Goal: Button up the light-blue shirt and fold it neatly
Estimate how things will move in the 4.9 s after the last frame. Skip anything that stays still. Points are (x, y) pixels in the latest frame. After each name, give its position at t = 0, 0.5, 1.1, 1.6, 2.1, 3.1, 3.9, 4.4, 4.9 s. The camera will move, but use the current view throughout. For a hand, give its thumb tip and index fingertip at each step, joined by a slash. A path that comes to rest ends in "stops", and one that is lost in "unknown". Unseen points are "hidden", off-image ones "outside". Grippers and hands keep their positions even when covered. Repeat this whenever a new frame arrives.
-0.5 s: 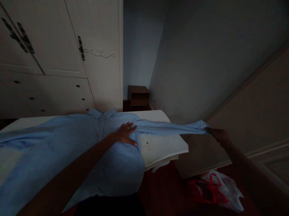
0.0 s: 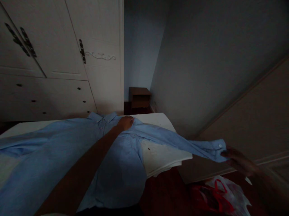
light-blue button-up shirt: (88, 153) (91, 148) (94, 147) (92, 150) (89, 158) (61, 194) (77, 176) (92, 165) (85, 165)
left hand: (133, 120)/(135, 120) (140, 120)/(140, 120) (138, 118)/(135, 118) (142, 123)/(137, 115) (134, 144)/(131, 130) (98, 146)/(108, 142) outside unknown
right hand: (221, 155)/(224, 152) (215, 149)/(216, 148) (217, 149)/(215, 145) unknown

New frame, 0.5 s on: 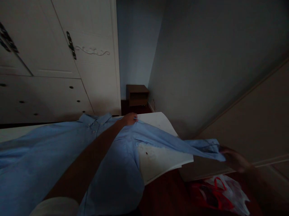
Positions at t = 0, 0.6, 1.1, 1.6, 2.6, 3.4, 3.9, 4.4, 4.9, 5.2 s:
light-blue button-up shirt: (81, 156) (85, 155) (83, 158) (79, 167) outside (63, 191) (84, 172) (76, 174) (76, 169) (78, 167)
left hand: (137, 120)/(137, 120) (135, 118)/(132, 118) (139, 125)/(134, 116) (130, 149)/(127, 133) (86, 156)/(99, 149) outside unknown

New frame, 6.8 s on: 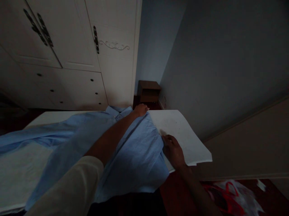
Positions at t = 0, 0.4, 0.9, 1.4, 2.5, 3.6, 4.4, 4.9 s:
light-blue button-up shirt: (108, 149) (110, 150) (112, 156) (113, 158) (113, 160) (119, 155) (112, 161) (113, 171)
left hand: (149, 109)/(147, 110) (148, 115)/(145, 111) (99, 193)/(92, 185) (99, 200)/(90, 196) outside outside outside (62, 122)/(64, 119)
right hand: (167, 145)/(162, 136) (147, 133)/(150, 123) (141, 137)/(146, 127) (142, 137)/(146, 127) (142, 136)/(145, 128) (88, 151)/(89, 153) (89, 155)/(88, 158) (95, 162)/(93, 154)

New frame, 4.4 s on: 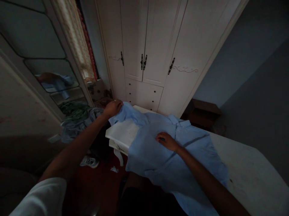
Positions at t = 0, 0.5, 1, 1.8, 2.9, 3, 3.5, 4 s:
light-blue button-up shirt: (171, 154) (177, 159) (177, 158) (177, 163) (169, 152) (173, 155) (169, 155) (170, 155)
left hand: (122, 104)/(122, 104) (160, 112)/(158, 111) (150, 126)/(149, 122) (167, 143)/(168, 135) (142, 126)/(143, 124) (142, 127)/(143, 124) (141, 127)/(144, 124) (139, 129)/(145, 127)
right hand: (157, 139)/(156, 141) (168, 144)/(165, 139) (161, 140)/(168, 126) (188, 136)/(185, 131) unknown

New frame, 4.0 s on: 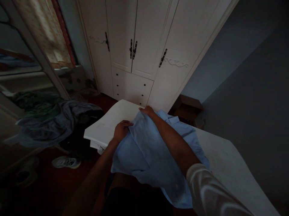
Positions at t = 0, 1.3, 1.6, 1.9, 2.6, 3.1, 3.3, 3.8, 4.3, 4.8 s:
left hand: (126, 128)/(133, 125) (130, 123)/(129, 127) (130, 125)/(129, 126) (131, 126)/(128, 128) (128, 127)/(122, 125) (123, 138)/(119, 136) (123, 139)/(121, 136) (127, 164)/(126, 158) (155, 189)/(152, 184) (150, 180)/(146, 176)
right hand: (139, 111)/(143, 110) (141, 107)/(142, 107) (141, 108)/(142, 109) (142, 114)/(146, 114) (175, 167)/(175, 157) (185, 185)/(184, 186) (192, 193)/(188, 190) (180, 203)/(183, 194) unknown

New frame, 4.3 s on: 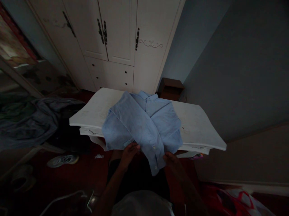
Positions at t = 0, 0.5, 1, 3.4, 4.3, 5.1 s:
left hand: (140, 146)/(139, 146) (136, 143)/(134, 142) unknown

